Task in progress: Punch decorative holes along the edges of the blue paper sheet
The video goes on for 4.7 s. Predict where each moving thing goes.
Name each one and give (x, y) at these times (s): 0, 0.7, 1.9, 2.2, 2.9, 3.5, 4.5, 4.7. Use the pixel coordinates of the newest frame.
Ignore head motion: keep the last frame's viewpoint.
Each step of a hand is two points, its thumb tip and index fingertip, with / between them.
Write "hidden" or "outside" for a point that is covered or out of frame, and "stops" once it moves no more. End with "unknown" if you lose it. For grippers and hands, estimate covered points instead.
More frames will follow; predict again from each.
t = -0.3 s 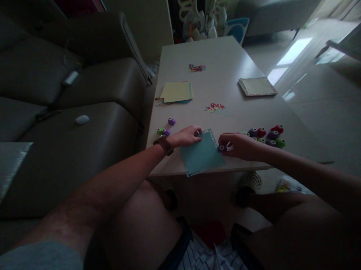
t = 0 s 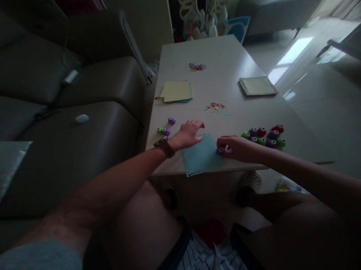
purple craft punch: (221, 151) (220, 151) (218, 152) (219, 152) (226, 145) (228, 146) hidden hidden
left hand: (202, 140)/(204, 132) (200, 165)/(212, 159) (198, 161)/(218, 153) (199, 163)/(217, 154) (198, 164)/(211, 157) (199, 170)/(209, 158) (197, 168)/(209, 152) (197, 158)/(205, 144)
right hand: (223, 153)/(222, 152) (219, 152)/(219, 152) (218, 153)/(218, 151) (219, 152)/(217, 151) (228, 147)/(225, 146) (229, 149)/(223, 152) (226, 144)/(221, 141) (226, 143)/(221, 142)

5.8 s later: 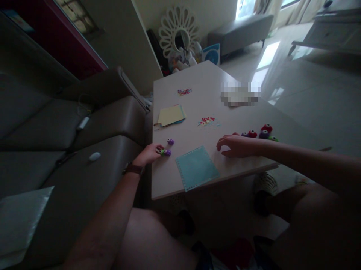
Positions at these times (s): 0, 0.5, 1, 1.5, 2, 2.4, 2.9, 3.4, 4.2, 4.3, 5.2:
purple craft punch: (170, 142) (170, 142) (170, 142) (170, 142) (170, 142) (173, 140) (209, 153) (217, 153) (215, 151) (215, 151) (214, 159)
left hand: (160, 156)/(165, 151) (161, 156)/(166, 151) (161, 154)/(163, 150) (162, 151)/(162, 145) (163, 150)/(164, 141) (176, 144)/(176, 141) (214, 157)/(209, 149) (197, 162)/(196, 151) (195, 151)/(197, 145) stops
right hand: (224, 152)/(220, 153) (232, 153)/(225, 157) (227, 154)/(224, 155) (226, 155)/(224, 156) (226, 155)/(224, 156) (226, 155)/(223, 155) (210, 159)/(206, 156) (223, 156)/(217, 154) (218, 154)/(214, 152) (218, 155)/(214, 152) (216, 162)/(215, 161)

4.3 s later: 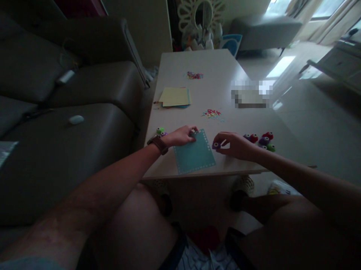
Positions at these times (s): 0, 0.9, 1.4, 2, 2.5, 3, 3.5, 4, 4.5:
purple craft punch: (217, 146) (212, 153) (212, 155) (209, 155) (210, 155) (210, 154) (224, 146) (224, 151) (224, 150)
left hand: (195, 141)/(198, 135) (195, 142)/(200, 134) (196, 164)/(203, 160) (195, 165)/(206, 155) (194, 163)/(211, 158) (193, 165)/(210, 155) (190, 164)/(204, 161) stops
right hand: (218, 150)/(215, 147) (213, 157)/(212, 155) (211, 154)/(212, 156) (208, 156)/(208, 157) (209, 156)/(209, 154) (212, 155)/(212, 154) (225, 149)/(224, 148) (220, 154)/(213, 154) (223, 143)/(217, 137)

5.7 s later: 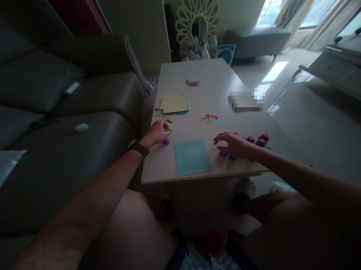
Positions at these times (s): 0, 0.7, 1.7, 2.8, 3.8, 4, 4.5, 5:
green craft punch: (168, 129) (211, 146) (215, 148) (210, 155) (207, 160) stops
left hand: (171, 133)/(173, 125) (212, 150)/(212, 135) (191, 144)/(190, 143) (190, 145)/(194, 139) (188, 173)/(203, 165) (187, 173)/(202, 163) (187, 173)/(204, 158) (186, 174)/(206, 157)
right hand: (217, 147)/(214, 146) (213, 150)/(207, 149) (218, 152)/(213, 149) (213, 159)/(210, 157) (208, 160)/(207, 161) (209, 159)/(206, 161) (207, 158)/(206, 161) (205, 159)/(207, 160)

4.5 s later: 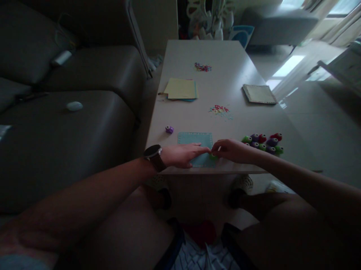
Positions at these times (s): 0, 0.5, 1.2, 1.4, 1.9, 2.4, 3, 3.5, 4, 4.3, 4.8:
green craft punch: (214, 156) (213, 156) (214, 158) (215, 157) (227, 149) (233, 150) stops
purple craft punch: (169, 130) (169, 130) (169, 130) (169, 130) (169, 130) (169, 130) (169, 130) (171, 128) (205, 139) (221, 144) (223, 149)
left hand: (191, 167)/(210, 153) (190, 167)/(213, 152) (187, 165)/(212, 154) (189, 164)/(213, 152) (191, 164)/(210, 153) (193, 163)/(207, 155) (193, 162)/(205, 156) (170, 132)/(175, 127) (205, 144)/(206, 130) (217, 150)/(217, 136) (195, 144)/(197, 133)
right hand: (214, 153)/(212, 156) (211, 154)/(213, 155) (210, 155)/(214, 154) (213, 154)/(214, 154) (228, 151)/(224, 150) (229, 153)/(224, 154) (229, 141)/(225, 134) (228, 143)/(225, 141) (218, 151)/(213, 142) (215, 150)/(210, 148) (224, 152)/(216, 150)

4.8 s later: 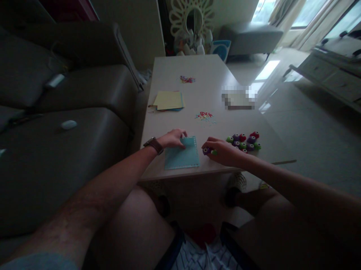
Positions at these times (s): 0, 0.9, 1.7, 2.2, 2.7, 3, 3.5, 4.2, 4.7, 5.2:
blue paper sheet with punched edges: (182, 153) (184, 154) (182, 154) (181, 154) (180, 153) (182, 154) (187, 155) (185, 151) (185, 146) (185, 146)
purple craft punch: (206, 151) (206, 155) (204, 159) (202, 159) (201, 159) (202, 159) (206, 156) (213, 154) stops
left hand: (185, 148)/(186, 139) (188, 146)/(190, 139) (189, 161)/(195, 158) (183, 164)/(196, 165) (182, 165)/(199, 157) (183, 166)/(200, 160) (182, 167)/(200, 154) (184, 163)/(195, 154) (185, 165)/(195, 157) (196, 169)/(204, 158)
right hand: (209, 153)/(202, 152) (206, 158)/(205, 156) (203, 159)/(202, 160) (202, 159)/(201, 160) (199, 159)/(202, 159) (199, 160)/(203, 159) (204, 158)/(203, 156) (212, 158)/(208, 156) (210, 144)/(206, 134) (176, 176)/(172, 157)

